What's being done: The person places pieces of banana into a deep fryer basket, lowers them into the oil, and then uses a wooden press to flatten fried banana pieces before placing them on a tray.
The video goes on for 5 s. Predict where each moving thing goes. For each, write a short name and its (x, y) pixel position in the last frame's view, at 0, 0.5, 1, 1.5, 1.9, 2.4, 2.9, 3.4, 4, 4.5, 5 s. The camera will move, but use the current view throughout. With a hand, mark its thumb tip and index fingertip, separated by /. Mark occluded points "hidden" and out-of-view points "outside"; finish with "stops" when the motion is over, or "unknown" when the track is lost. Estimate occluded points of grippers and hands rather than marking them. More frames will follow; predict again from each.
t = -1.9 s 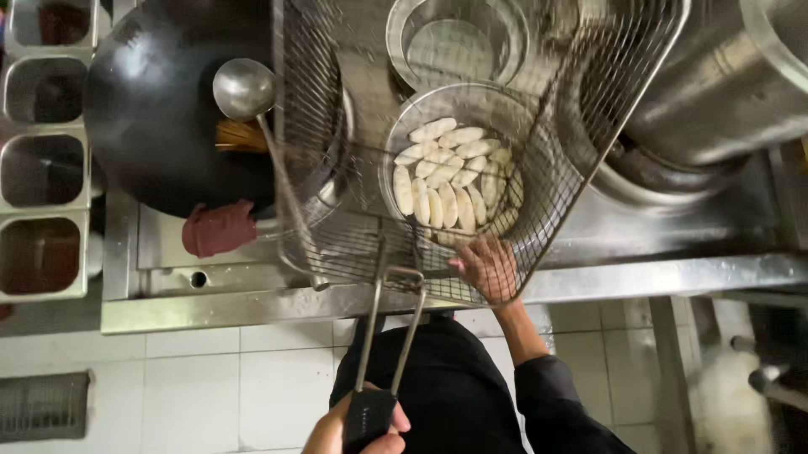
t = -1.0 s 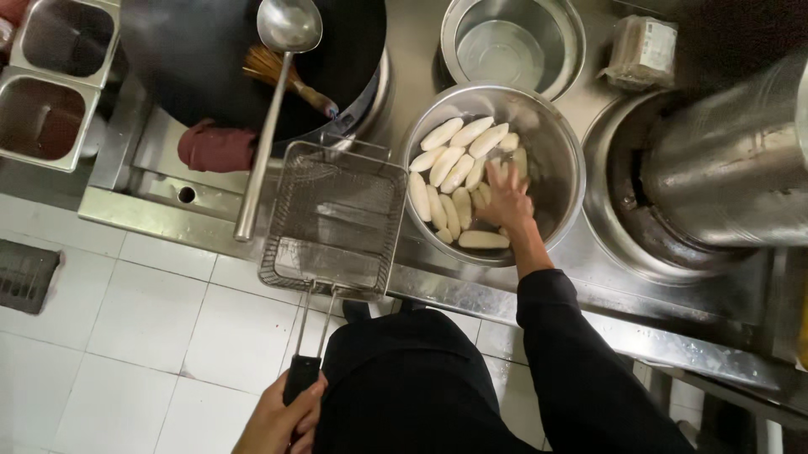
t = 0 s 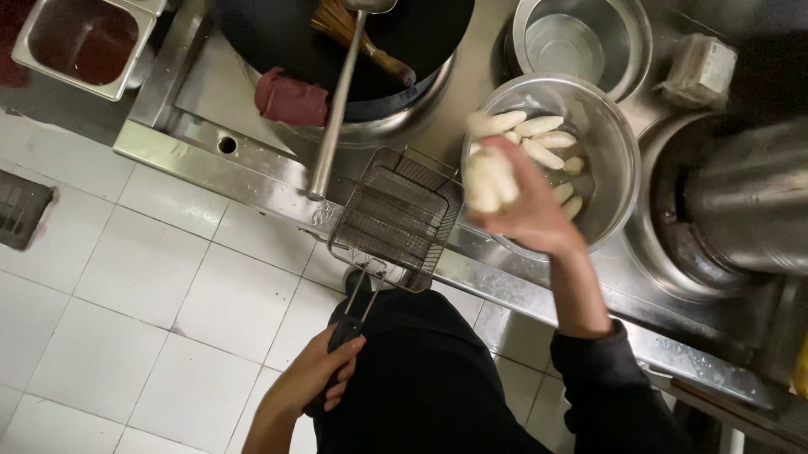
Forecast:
handful of peeled banana pieces: (490, 177) (383, 197) (402, 193) (404, 192) (402, 193) (395, 197) (383, 199) (348, 195) (381, 186) (399, 193) (398, 187)
handful of peeled banana pieces: (509, 161) (509, 161) (509, 161) (502, 163) (493, 143) (496, 151) (486, 140) (383, 208) (405, 210) (410, 232) (414, 225)
peeled banana piece: hidden hidden hidden hidden hidden hidden hidden hidden (491, 203) (496, 194) (366, 248)
left hand: (365, 346)/(353, 357) (367, 342)/(364, 351) (368, 343)/(366, 351) (367, 347)/(371, 351) (366, 347)/(371, 350) (366, 347)/(371, 350) (368, 347)/(365, 353) (369, 343)/(363, 354) (371, 351)/(375, 346) (378, 360)/(380, 351) (383, 347)/(385, 340)
right hand: (472, 226)/(480, 153) (388, 235)/(375, 188) (520, 204)/(564, 155) (479, 175)/(531, 153) (475, 143)/(516, 137) (492, 150)/(510, 138) (477, 175)/(488, 120) (381, 242)/(372, 175) (406, 217)/(404, 196) (490, 218)/(503, 188) (532, 189)/(536, 184)

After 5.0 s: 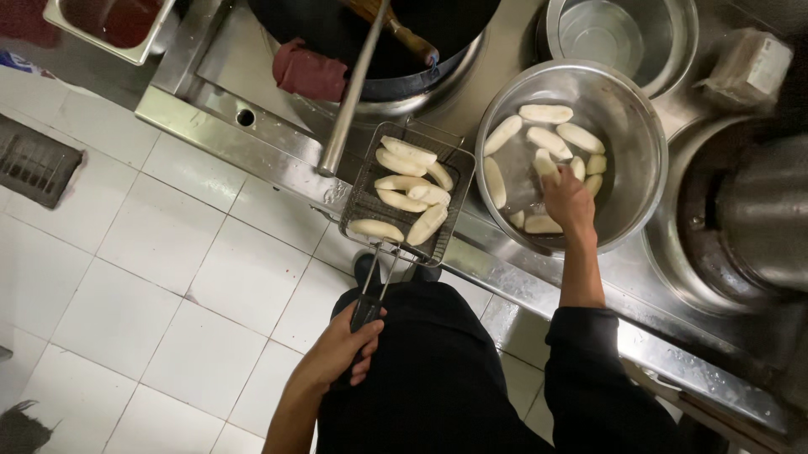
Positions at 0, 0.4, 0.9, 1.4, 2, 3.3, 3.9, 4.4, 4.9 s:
wire fryer basket with black handle: (408, 194) (407, 191) (408, 193) (407, 194) (406, 196) (383, 233) (151, 263) outside outside
handful of peeled banana pieces: (409, 166) (408, 163) (408, 162) (407, 164) (410, 162) (379, 193) (123, 219) outside outside
handful of peeled banana pieces: (425, 211) (425, 208) (425, 196) (421, 197) (422, 209) (399, 241) (158, 287) outside outside
peeled banana piece: (375, 230) (375, 227) (366, 226) (373, 215) (381, 213) (358, 250) (128, 288) outside outside
peeled banana piece: hidden hidden (570, 169) (570, 169) (570, 169) (560, 183) (142, 256) outside outside
left hand: (384, 330)/(387, 324) (381, 329)/(383, 322) (381, 331)/(385, 323) (374, 331)/(377, 324) (369, 337)/(372, 331) (359, 396)/(361, 386) (146, 430)/(157, 416) outside outside
right hand: (551, 183)/(556, 178) (549, 185)/(565, 167) (384, 247)/(379, 228) (385, 239)/(386, 215) (536, 205)/(538, 184) (561, 200)/(575, 195) (132, 271)/(111, 257) outside outside

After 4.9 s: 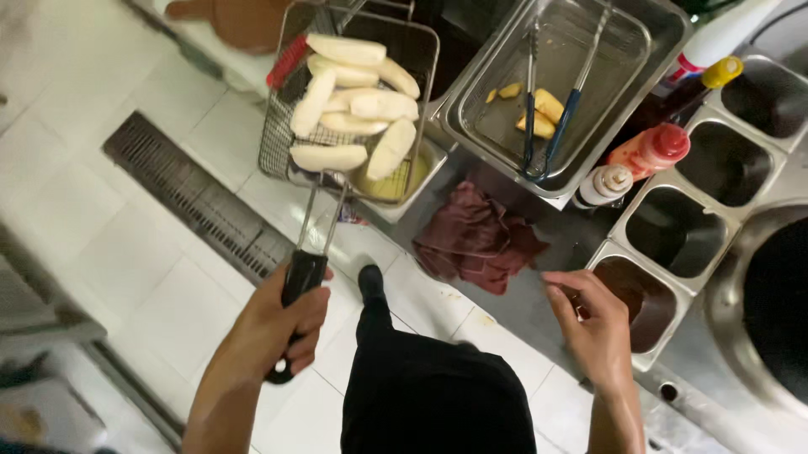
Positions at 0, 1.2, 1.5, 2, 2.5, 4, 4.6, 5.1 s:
wire fryer basket with black handle: (350, 107) (422, 17) (417, 13) outside outside outside stops
handful of peeled banana pieces: (353, 66) outside outside outside outside outside outside hidden
handful of peeled banana pieces: (383, 126) (425, 29) (416, 21) outside outside outside outside hidden
peeled banana piece: (328, 156) (379, 34) (368, 32) outside outside outside outside hidden
peeled banana piece: (313, 102) outside outside outside outside hidden hidden hidden
left hand: (326, 296)/(330, 286) (328, 93)/(326, 96) (318, 98)/(318, 101) (336, 14)/(346, 19) outside/(365, 3) (148, 221)/(143, 250) (7, 353)/(29, 361) (28, 312)/(48, 311)
right hand: (553, 295)/(544, 287) (397, 359)/(410, 352) (390, 278)/(400, 270) outside outside (241, 266)/(260, 266) (231, 185)/(229, 183) unknown

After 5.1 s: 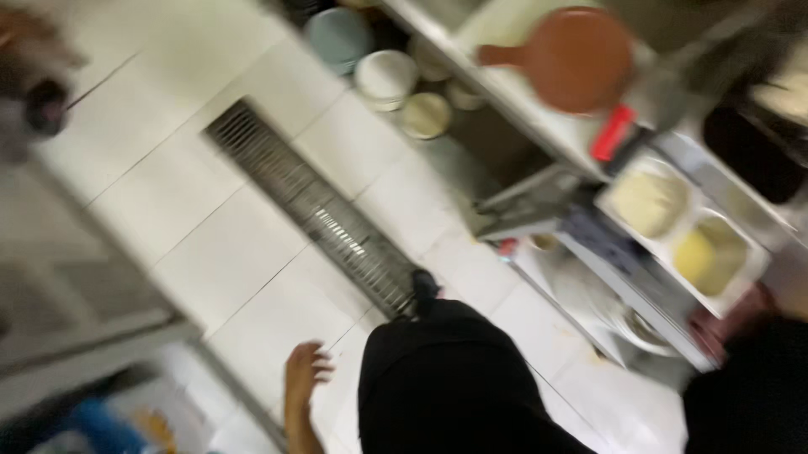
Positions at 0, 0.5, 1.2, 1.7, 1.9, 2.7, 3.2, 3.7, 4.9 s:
wire fryer basket with black handle: (785, 86) hidden hidden hidden hidden hidden (774, 209) stops
round brown wooden press: (577, 59) (577, 59) (577, 59) (577, 59) (577, 59) (577, 59) (577, 59) (577, 59) (603, 73)
left hand: (314, 354)/(325, 352) (313, 343)/(321, 344) (291, 436)/(300, 434) (281, 410)/(294, 406) (251, 342)/(263, 339) (274, 187)/(279, 197) (285, 78)/(281, 88) (492, 47)/(501, 48) (643, 21)/(647, 18)

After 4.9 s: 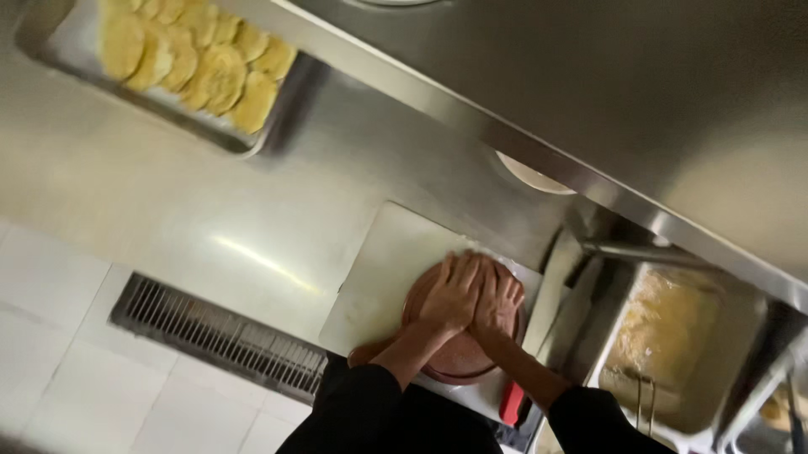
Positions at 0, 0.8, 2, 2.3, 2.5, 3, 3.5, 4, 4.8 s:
round brown wooden press: (462, 318) (459, 315) (453, 295) (460, 305) (464, 306) (466, 308) (462, 301) (458, 308) (456, 310)
left hand: (480, 293)/(485, 273) (472, 301)/(479, 268) (482, 288)/(477, 264) (474, 296)/(479, 266) (479, 293)/(486, 270) (487, 283)/(489, 260) (475, 288)/(479, 262) (472, 286)/(477, 260) (471, 290)/(473, 259)
right hand: (477, 291)/(485, 265) (477, 287)/(479, 260) (457, 257)/(461, 232) (472, 291)/(477, 264) (470, 284)/(476, 262) (478, 273)/(479, 253) (472, 275)/(477, 256) (469, 277)/(472, 254) (468, 276)/(470, 254)

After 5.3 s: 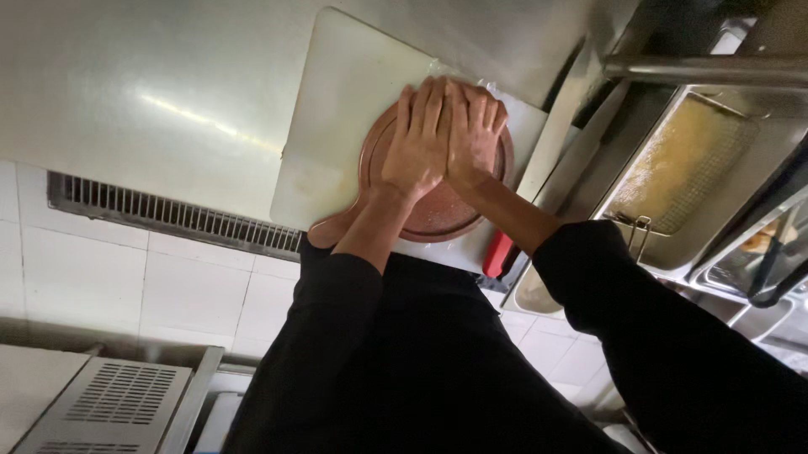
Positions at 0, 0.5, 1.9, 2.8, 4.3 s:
round brown wooden press: (436, 166) (438, 169) (171, 109) (191, 77) outside
flattened fried banana piece: hidden hidden (441, 195) (436, 180) outside
clear plastic sheet: (457, 73) hidden (438, 167) (405, 161) (405, 161)
left hand: (451, 144)/(455, 98) (452, 142)/(458, 108) (172, 220)/(156, 219) (207, 206)/(178, 187) outside
right hand: (445, 122)/(455, 90) (456, 125)/(450, 96) (413, 242)/(441, 228) (417, 184)/(458, 161) outside

